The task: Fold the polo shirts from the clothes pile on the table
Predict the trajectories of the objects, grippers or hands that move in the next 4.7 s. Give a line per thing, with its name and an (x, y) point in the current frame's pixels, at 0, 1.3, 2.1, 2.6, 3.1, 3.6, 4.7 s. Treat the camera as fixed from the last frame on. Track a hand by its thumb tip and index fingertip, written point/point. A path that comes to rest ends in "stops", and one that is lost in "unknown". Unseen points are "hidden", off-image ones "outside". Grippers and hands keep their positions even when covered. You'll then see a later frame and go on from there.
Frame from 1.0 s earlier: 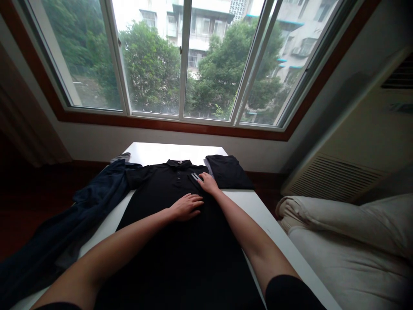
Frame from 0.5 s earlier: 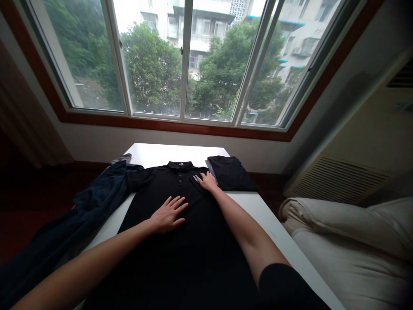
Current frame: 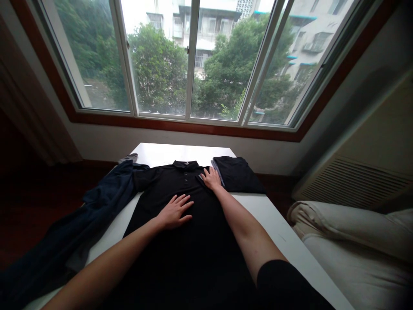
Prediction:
navy blue garment: (90, 213) (90, 213) (90, 213) (90, 213) (90, 213) (90, 213) (87, 203)
left hand: (192, 217)/(195, 203) (137, 173)/(133, 169) (169, 179)/(169, 173) (155, 183)/(152, 178) (155, 169)/(152, 171) (167, 179)/(166, 174) (150, 169)/(146, 167)
right hand: (202, 174)/(205, 170) (199, 192)/(201, 184) (199, 193)/(200, 184) (199, 193)/(200, 185) (199, 193)/(200, 185) (199, 193)/(200, 185) (201, 186)/(204, 179)

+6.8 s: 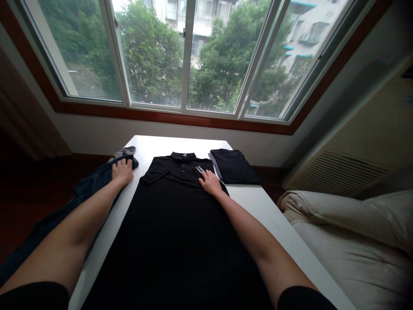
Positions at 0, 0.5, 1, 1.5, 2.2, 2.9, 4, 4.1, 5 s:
navy blue garment: (81, 191) (79, 211) stops
left hand: (132, 168)/(131, 162) (156, 180)/(155, 170) (156, 179)/(153, 171) (166, 171)/(162, 164) (161, 175)/(155, 168) (159, 174)/(158, 170) (177, 210)/(177, 195) (177, 211)/(177, 196) unknown
right hand: (200, 179)/(202, 172) (200, 179)/(202, 172) (201, 176)/(202, 171) (199, 168)/(202, 164) (197, 165)/(200, 161) (201, 186)/(202, 177) (199, 198)/(200, 186) (199, 202)/(200, 189) (203, 210)/(202, 196)

